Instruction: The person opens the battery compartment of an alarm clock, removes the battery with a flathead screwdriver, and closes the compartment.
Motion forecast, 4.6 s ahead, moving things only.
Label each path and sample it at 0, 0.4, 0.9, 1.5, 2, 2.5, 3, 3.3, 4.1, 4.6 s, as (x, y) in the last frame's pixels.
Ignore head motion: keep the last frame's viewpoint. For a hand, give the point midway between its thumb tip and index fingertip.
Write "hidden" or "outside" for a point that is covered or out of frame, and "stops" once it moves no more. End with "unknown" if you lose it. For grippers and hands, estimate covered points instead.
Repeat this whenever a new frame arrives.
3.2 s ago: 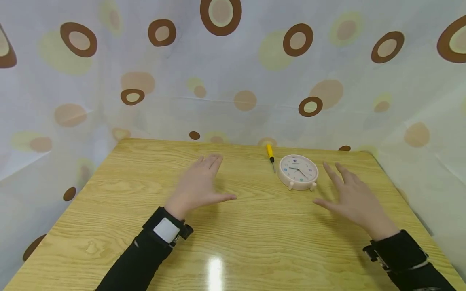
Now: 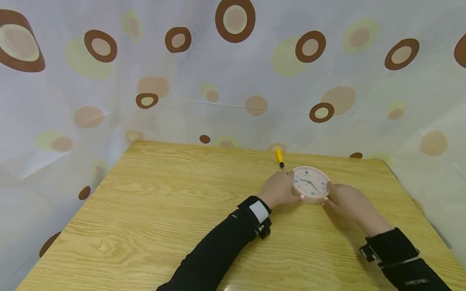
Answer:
pink round alarm clock: (311, 184) (308, 190) (297, 198) (280, 203) (267, 205) (260, 208) stops
left hand: (301, 185) (298, 193) (288, 200) (273, 204) (261, 207) (253, 210) (250, 211) (249, 211) (243, 205) (249, 207)
right hand: (327, 193) (323, 200) (313, 209) (297, 212) (286, 215) (279, 217) (276, 218) (276, 218) (284, 211) (281, 210)

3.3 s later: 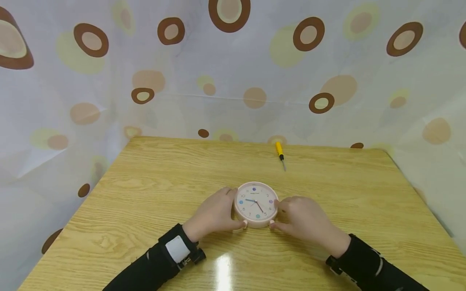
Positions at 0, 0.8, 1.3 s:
right hand: (275, 212) (283, 204) (280, 204)

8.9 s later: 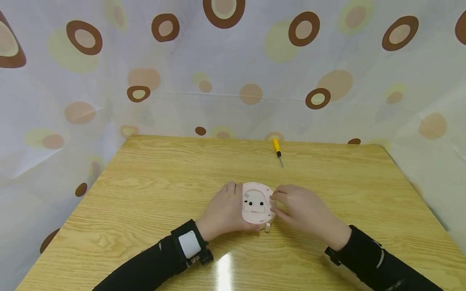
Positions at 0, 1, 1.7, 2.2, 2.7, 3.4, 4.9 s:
small pink battery cover: (254, 209) (253, 209) (253, 208) (253, 207) (253, 206) hidden (294, 208)
right hand: (276, 204) (264, 209) (267, 213) (262, 209) (264, 207) (280, 200) (299, 209)

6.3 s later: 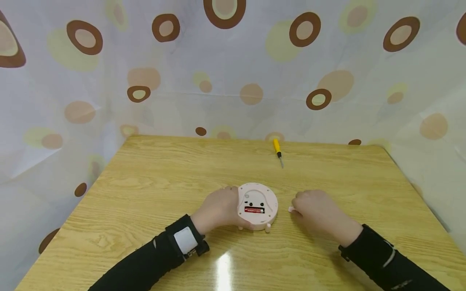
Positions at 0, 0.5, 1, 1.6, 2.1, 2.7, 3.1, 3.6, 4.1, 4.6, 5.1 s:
yellow-handled screwdriver: (278, 151) (278, 151) (278, 151) (278, 151) (278, 151) (277, 150) (276, 148) (276, 148) (276, 147) (277, 136) (281, 130)
right hand: (299, 209) (287, 178) (284, 148) (279, 133) (281, 144) (278, 149) (277, 150) (282, 147) (277, 145) (279, 135) (282, 126)

